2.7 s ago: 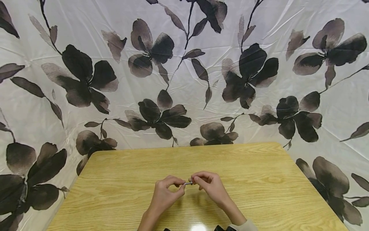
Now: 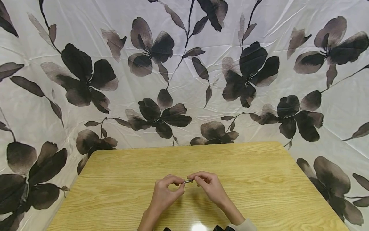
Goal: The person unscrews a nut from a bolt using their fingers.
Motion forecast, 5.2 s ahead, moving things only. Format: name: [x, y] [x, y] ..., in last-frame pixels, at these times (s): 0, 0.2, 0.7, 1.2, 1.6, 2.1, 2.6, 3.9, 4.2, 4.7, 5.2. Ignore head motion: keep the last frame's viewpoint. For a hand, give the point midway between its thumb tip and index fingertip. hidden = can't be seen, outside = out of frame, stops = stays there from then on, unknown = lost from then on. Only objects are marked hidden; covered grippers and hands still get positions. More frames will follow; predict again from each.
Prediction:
right hand: [186, 176] [186, 177] [186, 177] [186, 177] [186, 176] [186, 178] [186, 178] [190, 178] [189, 180] [189, 184] [189, 185]

